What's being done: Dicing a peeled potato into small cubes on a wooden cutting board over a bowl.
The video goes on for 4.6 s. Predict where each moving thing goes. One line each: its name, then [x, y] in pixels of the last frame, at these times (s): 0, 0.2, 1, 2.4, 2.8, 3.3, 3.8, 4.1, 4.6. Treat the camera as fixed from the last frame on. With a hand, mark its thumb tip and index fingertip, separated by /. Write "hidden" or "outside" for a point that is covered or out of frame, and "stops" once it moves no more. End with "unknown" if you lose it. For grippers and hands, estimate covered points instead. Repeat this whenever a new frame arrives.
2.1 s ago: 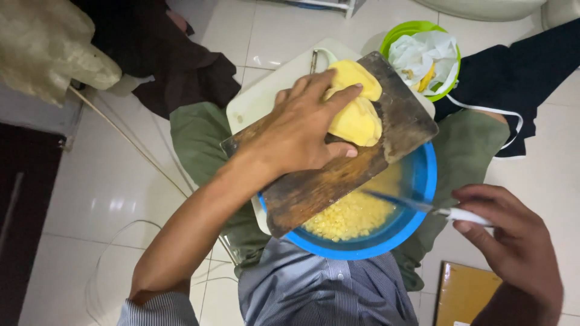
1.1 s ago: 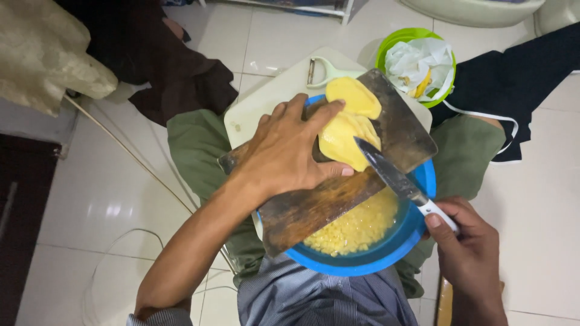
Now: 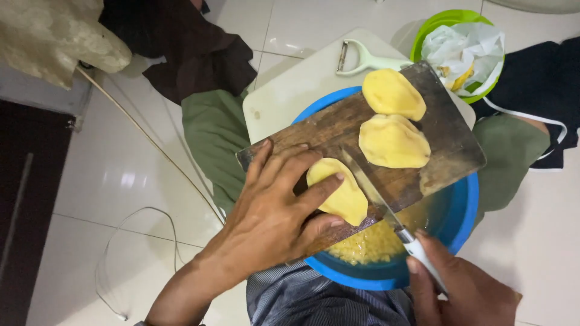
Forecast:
white-handled kitchen knife: [391, 217] [379, 218] [382, 207] [380, 213] [378, 221] [369, 211] [373, 217] [375, 221] [377, 220]
left hand: [340, 223]/[338, 180] [336, 215]/[339, 177] [335, 218]/[332, 184] [333, 216]/[329, 182] [334, 217]/[328, 177] stops
right hand: [418, 267]/[423, 242] [408, 267]/[413, 237] [408, 255]/[406, 232] [409, 259]/[402, 233] [408, 271]/[411, 245] [400, 258]/[398, 232] [407, 267]/[405, 239] [410, 275]/[412, 248] [413, 276]/[412, 250]

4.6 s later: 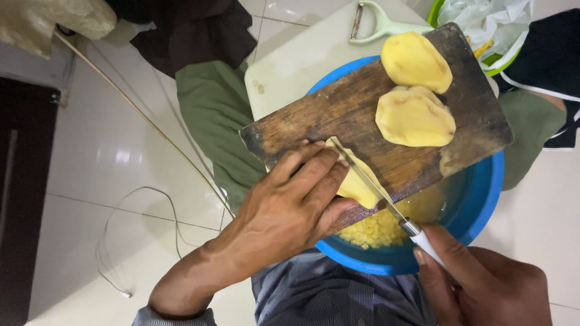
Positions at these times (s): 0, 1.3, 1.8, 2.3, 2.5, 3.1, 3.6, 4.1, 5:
white-handled kitchen knife: [391, 206] [378, 201] [375, 197] [399, 198] [388, 208] [372, 198] [384, 205] stops
peeled potato piece: [356, 177] [349, 179] [348, 177] [344, 178] [344, 178] [344, 178] [343, 179] [341, 179] [339, 182]
left hand: [354, 205]/[344, 161] [354, 205]/[342, 165] [354, 201]/[338, 167] [350, 200]/[335, 168] [351, 201]/[334, 168] [349, 201]/[335, 166] [350, 200]/[333, 172] [347, 200]/[331, 170] [337, 199]/[327, 182]
right hand: [430, 265]/[430, 238] [416, 253]/[413, 226] [420, 246]/[409, 215] [431, 245]/[429, 220] [421, 257]/[417, 227] [415, 251]/[408, 217] [422, 254]/[420, 229] [424, 270]/[419, 234] [418, 255]/[412, 229]

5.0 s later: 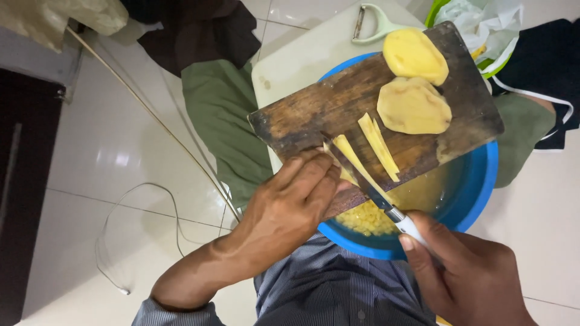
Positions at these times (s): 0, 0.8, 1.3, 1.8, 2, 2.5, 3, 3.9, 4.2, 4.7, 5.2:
white-handled kitchen knife: [382, 200] [386, 188] [378, 206] [370, 197] [375, 193] [374, 206] [383, 182] [377, 196] [415, 201] [403, 204] [393, 221]
left hand: [341, 187]/[332, 170] [331, 184]/[331, 167] [326, 182]/[329, 163] [318, 187]/[332, 163] [321, 188]/[328, 169] [326, 184]/[329, 169] [321, 187]/[332, 170] [337, 177]/[350, 147] [325, 169]/[334, 121] [331, 163]/[333, 139] [336, 161]/[333, 153]
right hand: [417, 245]/[412, 220] [416, 235]/[415, 214] [416, 254]/[413, 227] [407, 247]/[404, 219] [406, 240]/[404, 212] [411, 254]/[408, 225] [415, 228]/[406, 209] [415, 239]/[412, 207] [437, 252]/[445, 220] [436, 259]/[439, 232] [425, 273]/[421, 246]

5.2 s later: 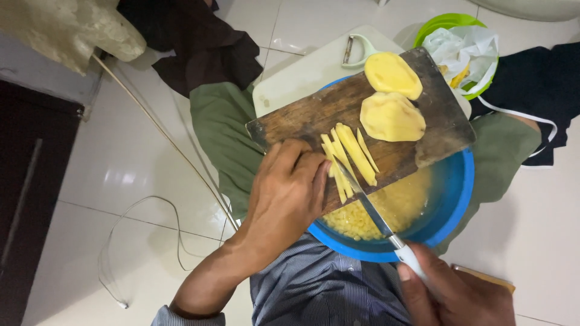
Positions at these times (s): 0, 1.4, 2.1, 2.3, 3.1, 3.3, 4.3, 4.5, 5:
white-handled kitchen knife: [382, 225] [392, 206] [390, 208] [384, 212] [388, 218] [382, 215] [372, 201] [373, 203] [379, 215]
peeled potato piece: [337, 169] [349, 156] [346, 163] [344, 163] [343, 164] [343, 164] [344, 162] [342, 166] [336, 167]
left hand: [326, 166]/[324, 160] [352, 163]/[335, 145] [333, 180]/[341, 159] [332, 180]/[340, 166] [338, 185]/[338, 172] [338, 187]/[340, 171] [338, 185]/[337, 164] [339, 182]/[337, 161] [334, 184]/[333, 173]
right hand: [412, 272]/[407, 247] [421, 259]/[421, 234] [411, 251]/[414, 230] [403, 255]/[406, 235] [414, 262]/[412, 236] [408, 265]/[410, 238] [402, 254]/[401, 227] [400, 250]/[402, 228] [407, 267]/[406, 238]

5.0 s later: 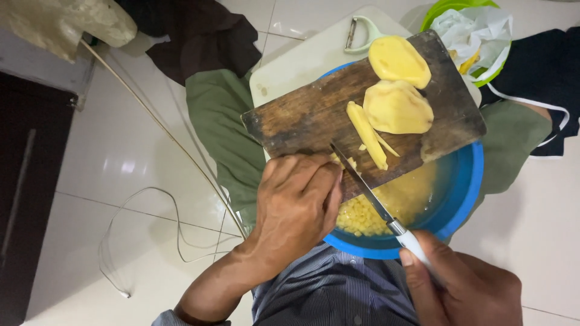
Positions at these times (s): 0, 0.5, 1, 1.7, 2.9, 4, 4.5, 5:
white-handled kitchen knife: [383, 211] [385, 214] [373, 202] [380, 214] [377, 213] [367, 206] [378, 210] [363, 207]
peeled potato piece: [339, 161] [337, 160] [338, 161] [336, 162] [330, 165] stops
left hand: [337, 180]/[336, 168] [337, 179]/[336, 167] [335, 177]/[334, 165] [332, 176]/[334, 166] [330, 181]/[329, 169] [329, 183]/[331, 170] [328, 183]/[322, 167] [326, 186]/[328, 171]
right hand: [413, 266]/[412, 235] [417, 267]/[418, 237] [401, 250]/[404, 223] [407, 260]/[407, 236] [406, 263]/[404, 237] [394, 250]/[393, 228] [407, 260]/[401, 236] [389, 253]/[392, 229]

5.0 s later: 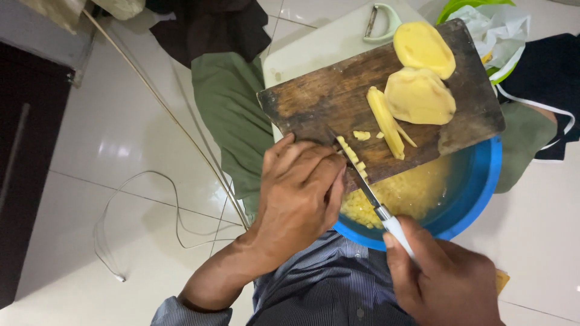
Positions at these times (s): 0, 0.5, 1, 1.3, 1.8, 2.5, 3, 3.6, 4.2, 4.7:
white-handled kitchen knife: [373, 199] [388, 204] [378, 205] [393, 202] [373, 201] [381, 212] [378, 203] [380, 210] [377, 201] [373, 209]
peeled potato piece: [343, 155] [339, 158] [342, 158] [339, 157] [338, 161] [333, 159] [331, 162] [332, 163] [328, 165] [324, 166]
left hand: [341, 174]/[344, 160] [335, 174]/[334, 156] [332, 179]/[339, 163] [331, 177]/[335, 166] [330, 176]/[333, 172] [329, 176]/[331, 163] [331, 180]/[327, 159] [328, 173]/[327, 163] [330, 181]/[325, 157] [326, 174]/[323, 161]
right hand: [398, 247]/[402, 223] [416, 254]/[411, 230] [407, 257]/[407, 232] [419, 255]/[420, 225] [401, 250]/[403, 227] [409, 261]/[406, 236] [405, 249]/[405, 232] [408, 256]/[407, 235] [405, 242]/[406, 223] [402, 255]/[402, 231]

